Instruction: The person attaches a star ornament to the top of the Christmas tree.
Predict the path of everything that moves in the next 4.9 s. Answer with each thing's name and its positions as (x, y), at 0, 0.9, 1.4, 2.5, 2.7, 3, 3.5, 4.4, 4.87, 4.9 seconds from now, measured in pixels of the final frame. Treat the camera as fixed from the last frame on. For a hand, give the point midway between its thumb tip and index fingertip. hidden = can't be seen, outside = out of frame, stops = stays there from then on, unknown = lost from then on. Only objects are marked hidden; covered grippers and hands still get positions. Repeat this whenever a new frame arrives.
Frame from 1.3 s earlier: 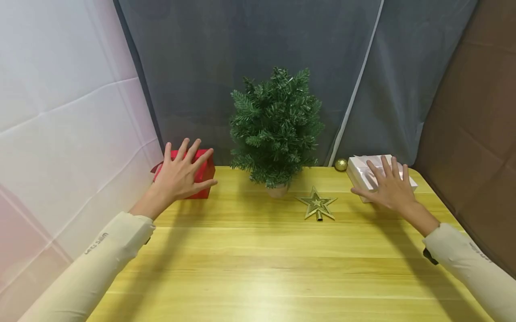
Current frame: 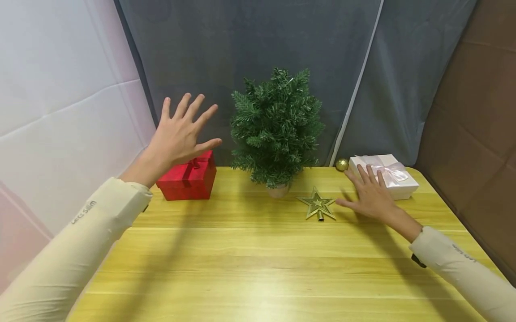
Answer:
gold star tree topper: (318, 205) (318, 205) (318, 205) (318, 205) (318, 205) (317, 205) (317, 204) (322, 195) stops
right hand: (329, 185) (322, 190) (317, 194) (312, 196) (312, 196) (312, 196) (313, 195) (320, 180) (317, 185) (317, 185)

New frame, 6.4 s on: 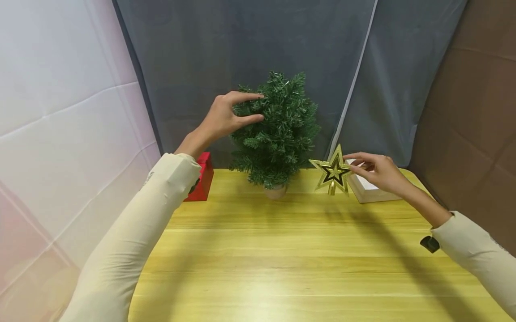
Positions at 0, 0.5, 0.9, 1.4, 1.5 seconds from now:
gold star tree topper: (334, 172) (341, 151) (346, 134) (350, 100) (349, 95)
right hand: (335, 164) (344, 143) (350, 124) (356, 91) (356, 86)

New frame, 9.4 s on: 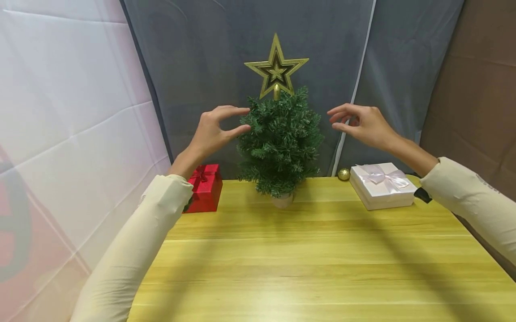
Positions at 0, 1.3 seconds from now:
left hand: (239, 121) (226, 165)
right hand: (319, 121) (326, 151)

